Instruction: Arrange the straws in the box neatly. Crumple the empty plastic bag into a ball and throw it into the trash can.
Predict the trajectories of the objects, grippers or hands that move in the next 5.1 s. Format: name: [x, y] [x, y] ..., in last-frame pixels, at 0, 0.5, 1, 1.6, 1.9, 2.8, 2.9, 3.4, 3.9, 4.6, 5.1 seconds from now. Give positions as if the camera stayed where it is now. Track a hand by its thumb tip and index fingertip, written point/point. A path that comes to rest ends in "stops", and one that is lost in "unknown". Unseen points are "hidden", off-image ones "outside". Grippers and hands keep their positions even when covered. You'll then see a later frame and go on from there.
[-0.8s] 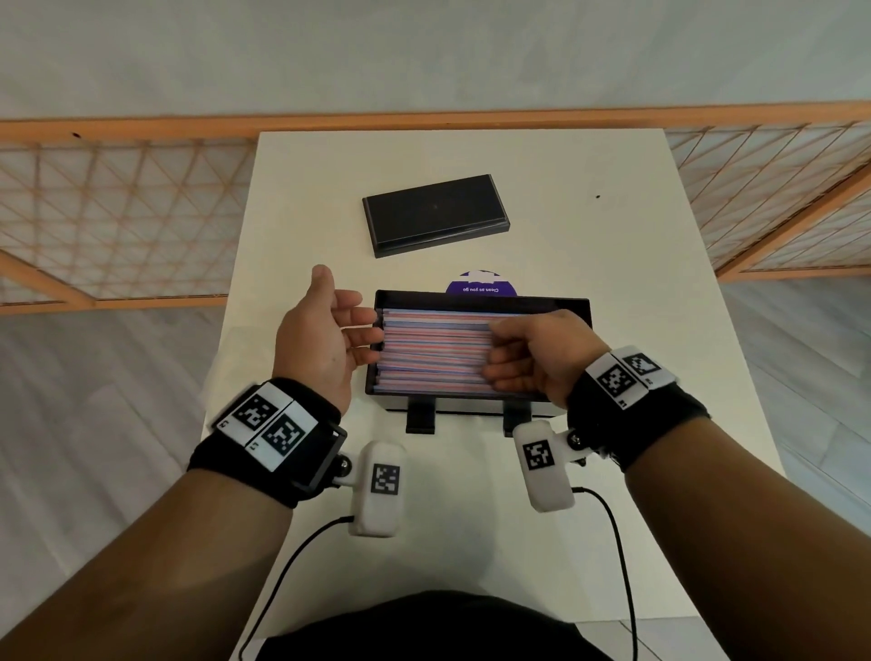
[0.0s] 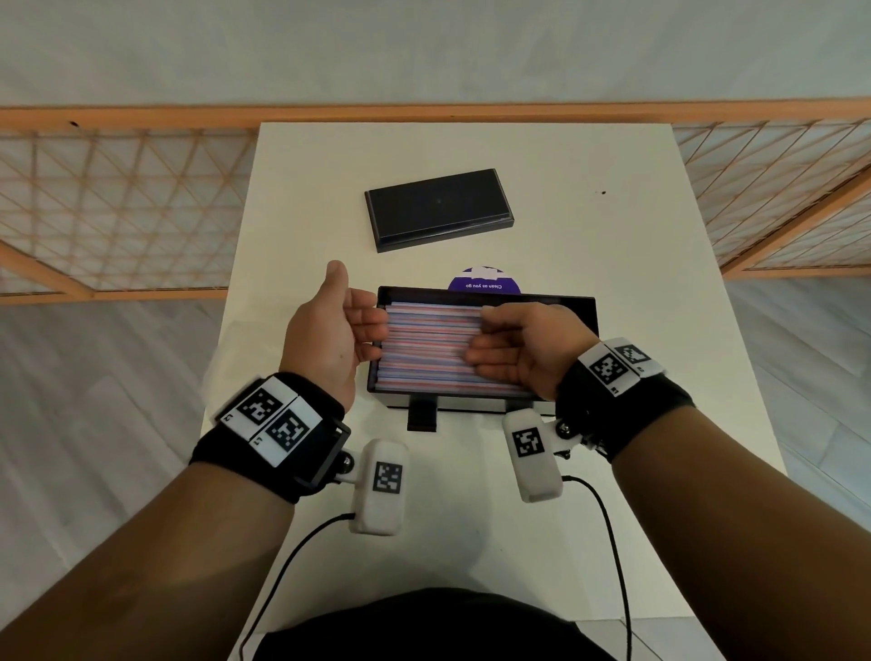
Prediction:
clear plastic bag: [259, 357] [259, 357] [259, 357] [259, 357] [259, 357] [259, 357] [259, 357] [284, 274] [436, 212] [431, 251] [339, 366]
left hand: [331, 261]/[377, 298] [336, 263]/[379, 300] [353, 258]/[386, 297] [412, 266]/[440, 312] [437, 270]/[462, 320] [292, 335]/[235, 306] [318, 375]/[256, 330] [297, 278]/[285, 306] [450, 255]/[437, 238] [461, 273]/[451, 251] [443, 399]/[388, 307]
right hand: [477, 311]/[479, 329] [496, 303]/[488, 310] [536, 301]/[528, 302] [482, 306]/[471, 311] [487, 307]/[478, 316] [532, 295]/[528, 299] [556, 278]/[548, 284] [500, 263]/[501, 240] [455, 267]/[471, 245] [416, 270]/[458, 208] [387, 330]/[404, 372]

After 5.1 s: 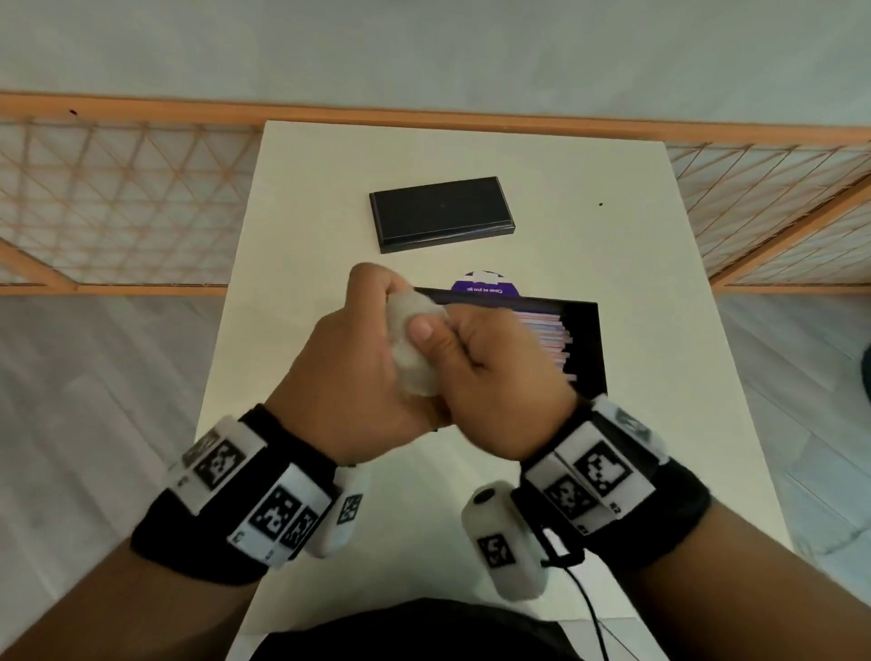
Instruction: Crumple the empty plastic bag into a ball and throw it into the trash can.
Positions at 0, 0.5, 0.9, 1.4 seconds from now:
clear plastic bag: [412, 341] [326, 371] [423, 470] hidden
left hand: [460, 393]/[408, 302] [386, 399]/[351, 334] [449, 473]/[453, 403] unknown
right hand: [412, 323]/[423, 366] [324, 393]/[351, 381] [413, 416]/[396, 448] unknown

